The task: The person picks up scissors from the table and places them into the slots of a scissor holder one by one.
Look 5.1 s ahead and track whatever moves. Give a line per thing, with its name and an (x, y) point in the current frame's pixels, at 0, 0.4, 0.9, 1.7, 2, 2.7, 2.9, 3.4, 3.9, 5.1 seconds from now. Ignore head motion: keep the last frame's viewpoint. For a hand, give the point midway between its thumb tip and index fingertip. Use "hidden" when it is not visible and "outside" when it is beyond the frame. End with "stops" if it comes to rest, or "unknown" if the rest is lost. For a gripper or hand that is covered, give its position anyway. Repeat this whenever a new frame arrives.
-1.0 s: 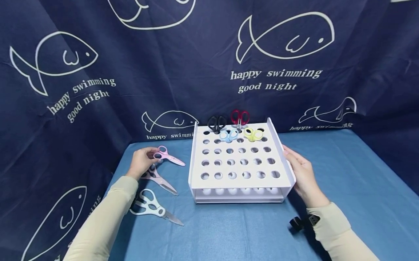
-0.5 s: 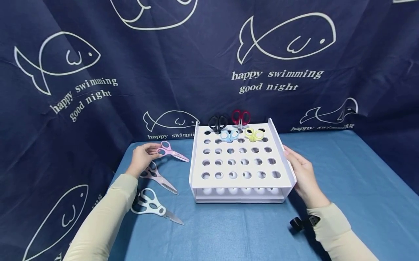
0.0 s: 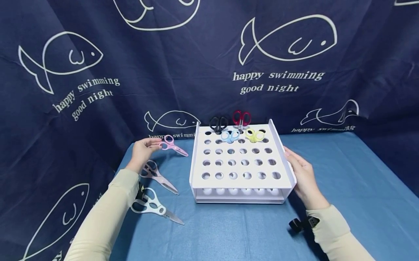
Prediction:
small pink scissors: (173, 146) (172, 143) (169, 135) (175, 118) (184, 116) (198, 123) (200, 126) (203, 132) (203, 135) (206, 143)
left hand: (164, 143) (165, 137) (162, 125) (167, 105) (174, 102) (191, 108) (194, 112) (197, 119) (199, 124) (203, 137)

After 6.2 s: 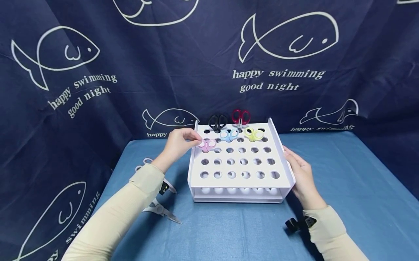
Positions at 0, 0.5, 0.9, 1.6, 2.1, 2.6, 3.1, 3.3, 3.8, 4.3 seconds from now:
left hand: (204, 141) (204, 142) (205, 141) (203, 139) (204, 139) (197, 135) (185, 132) (179, 135) (152, 153) (144, 164)

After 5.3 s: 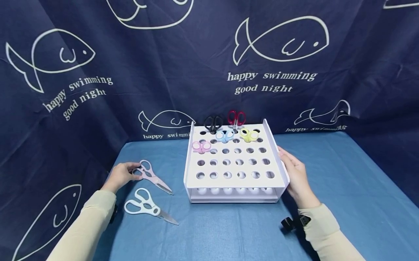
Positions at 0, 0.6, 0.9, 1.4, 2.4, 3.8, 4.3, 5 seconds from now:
large pale pink kitchen scissors: (154, 178) (154, 179) (154, 178) (155, 174) (155, 165) (160, 149) (158, 141) (153, 119)
left hand: (143, 172) (143, 173) (142, 172) (140, 171) (138, 157) (149, 127) (145, 118) (136, 96)

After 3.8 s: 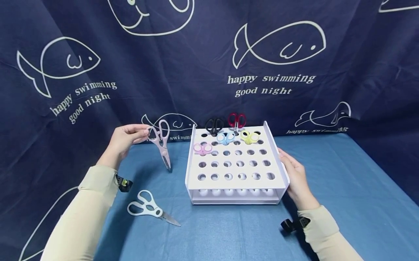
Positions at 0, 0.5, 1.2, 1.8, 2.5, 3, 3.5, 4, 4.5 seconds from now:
large pale pink kitchen scissors: (162, 146) (160, 140) (156, 122) (158, 113) (184, 112) (206, 111) (219, 114) (229, 118) (237, 125)
left hand: (151, 129) (148, 121) (139, 100) (139, 88) (166, 84) (191, 84) (206, 86) (218, 91) (229, 99)

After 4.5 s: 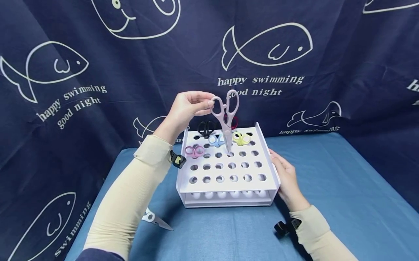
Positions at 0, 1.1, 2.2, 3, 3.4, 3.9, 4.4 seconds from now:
large pale pink kitchen scissors: (227, 127) (230, 137) (230, 144) stops
left hand: (218, 101) (223, 115) (226, 124) (226, 124) (225, 125) (224, 124) (218, 119)

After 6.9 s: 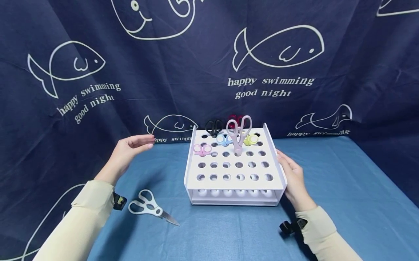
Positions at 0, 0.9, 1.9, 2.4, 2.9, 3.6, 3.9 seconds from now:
left hand: (157, 141) (146, 160) (141, 178) (140, 185) (140, 192) (139, 200) (140, 201)

